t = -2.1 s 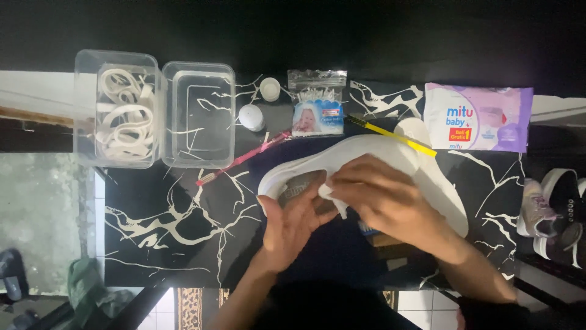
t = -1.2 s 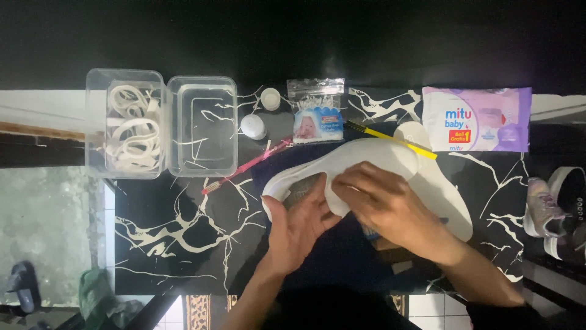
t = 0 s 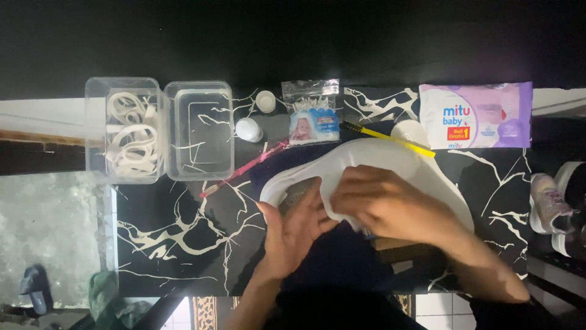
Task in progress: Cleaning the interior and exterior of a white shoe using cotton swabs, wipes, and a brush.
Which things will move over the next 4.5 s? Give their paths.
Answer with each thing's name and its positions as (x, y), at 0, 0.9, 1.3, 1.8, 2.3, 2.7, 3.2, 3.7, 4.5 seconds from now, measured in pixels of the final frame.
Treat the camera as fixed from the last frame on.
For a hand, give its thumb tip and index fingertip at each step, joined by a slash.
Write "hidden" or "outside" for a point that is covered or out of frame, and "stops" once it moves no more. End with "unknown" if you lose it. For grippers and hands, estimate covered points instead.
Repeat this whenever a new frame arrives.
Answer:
crumpled white wipe: (346, 217) (319, 200) (347, 224) (321, 180) (320, 182) (318, 190) (325, 203) (337, 219) (349, 185)
right hand: (349, 205)/(338, 213) (319, 200)/(314, 202) (338, 221)/(341, 228) (333, 180)/(325, 182) (332, 194)/(318, 183) (323, 205)/(323, 195) (332, 218)/(328, 208) (338, 221)/(332, 220) (330, 199)/(330, 191)

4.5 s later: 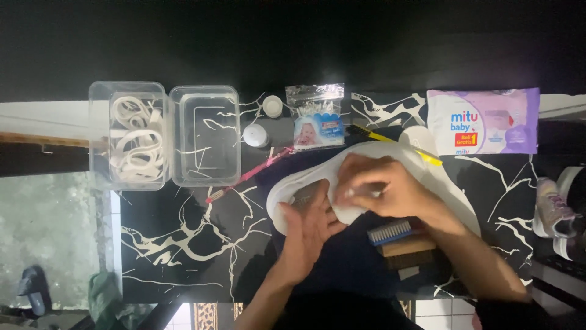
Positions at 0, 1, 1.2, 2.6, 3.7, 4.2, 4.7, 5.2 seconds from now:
white shoe: (343, 177) (346, 179) (346, 178) (343, 178) (345, 179) (347, 182) (346, 186) (352, 195)
crumpled white wipe: (360, 192) (355, 181) (356, 182) (341, 182) (336, 188) (343, 222) (340, 185) (352, 191)
left hand: (280, 208)/(330, 178) (278, 206)/(340, 173) (277, 206)/(341, 174) (277, 204)/(340, 172) (280, 202)/(344, 179) (267, 199)/(339, 175) (271, 198)/(344, 176) (275, 213)/(343, 186)
right hand: (340, 206)/(340, 199) (340, 188)/(339, 180) (341, 187)/(342, 182) (356, 199)/(333, 189) (347, 199)/(340, 200) (346, 221)/(340, 225) (338, 187)/(336, 179) (345, 197)/(341, 196)

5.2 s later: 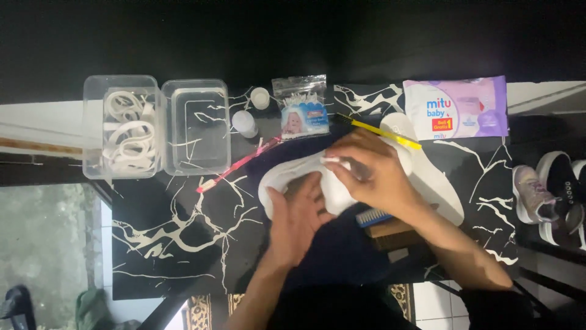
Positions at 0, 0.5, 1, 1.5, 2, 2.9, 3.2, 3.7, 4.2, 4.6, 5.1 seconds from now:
white shoe: (335, 171) (334, 179) (335, 173) (340, 173) (342, 171) (346, 158) stops
crumpled white wipe: (333, 161) (340, 186) (350, 189) (335, 187) (334, 177) (350, 183) (359, 183) (337, 160) (337, 192) (343, 180) (330, 188)
left hand: (263, 188)/(328, 166) (280, 218)/(325, 193) (279, 208)/(331, 195) (279, 210)/(329, 191) (278, 207)/(324, 179) (270, 171)/(340, 156) (270, 172)/(338, 156) (277, 175)/(336, 158) (276, 169)/(334, 161) (270, 174)/(327, 160) (276, 172)/(330, 159)
right hand: (327, 167)/(323, 166) (329, 196)/(324, 191) (336, 196)/(332, 189) (348, 186)/(339, 191) (351, 183)/(338, 184) (347, 198)/(342, 194) (338, 177)/(337, 181) (331, 168)/(330, 154) (344, 187)/(330, 185) (346, 181)/(341, 187) (336, 180)/(332, 189)

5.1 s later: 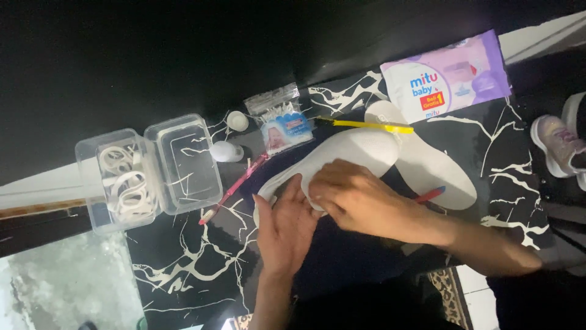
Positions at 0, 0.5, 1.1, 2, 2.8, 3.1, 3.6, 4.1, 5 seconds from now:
crumpled white wipe: (315, 203) (328, 195) (303, 176) (328, 179) (344, 186) (334, 184) (321, 160) (319, 190) (349, 189)
left hand: (257, 198)/(310, 172) (269, 196)/(308, 170) (267, 194)/(309, 164) (259, 197)/(309, 167) (248, 200)/(314, 176) (252, 198)/(311, 169) (258, 200)/(312, 168) (242, 212)/(311, 171) (244, 206)/(308, 170)
right hand: (319, 193)/(317, 204) (310, 192)/(307, 198) (306, 173)/(305, 184) (311, 176)/(315, 188) (324, 213)/(325, 209) (312, 196)/(314, 196) (308, 166)/(308, 160) (311, 193)/(307, 187) (330, 216)/(332, 204)

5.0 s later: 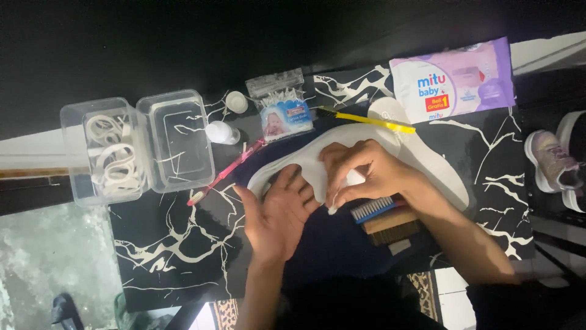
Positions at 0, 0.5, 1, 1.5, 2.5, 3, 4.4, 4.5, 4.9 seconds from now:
crumpled white wipe: (346, 184) (331, 183) (343, 189) (326, 203) (327, 159) (317, 178) (311, 178) (311, 176) (302, 188)
left hand: (236, 192)/(304, 160) (244, 195)/(302, 172) (243, 186)/(299, 175) (258, 190)/(304, 173) (250, 185)/(308, 162) (242, 187)/(308, 162) (242, 185)/(304, 156) (242, 185)/(304, 156) (244, 188)/(309, 162)
right hand: (324, 209)/(327, 198) (303, 188)/(307, 184) (317, 213)/(322, 204) (310, 200)/(318, 204) (315, 172)/(318, 173) (313, 178)/(322, 185) (314, 183)/(311, 191) (323, 186)/(315, 193) (311, 190)/(307, 200)

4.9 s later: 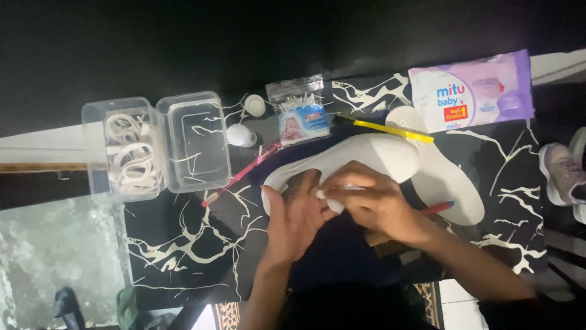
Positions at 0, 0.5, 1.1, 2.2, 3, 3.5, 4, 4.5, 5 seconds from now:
crumpled white wipe: (323, 194) (341, 193) (341, 170) (330, 174) (345, 160) (334, 172) (330, 171) (326, 182) (321, 196)
left hand: (263, 191)/(327, 168) (277, 188)/(336, 165) (280, 187)/(339, 162) (276, 187)/(336, 163) (278, 186)/(338, 162) (280, 188)/(338, 167) (280, 189)/(339, 164) (278, 189)/(343, 171) (276, 189)/(342, 175)
right hand: (333, 197)/(329, 207) (332, 192)/(329, 193) (340, 171)/(332, 176) (331, 178)/(330, 175) (341, 164)/(334, 158) (345, 181)/(332, 181) (338, 182)/(332, 175) (339, 204)/(330, 189) (331, 205)/(325, 200)

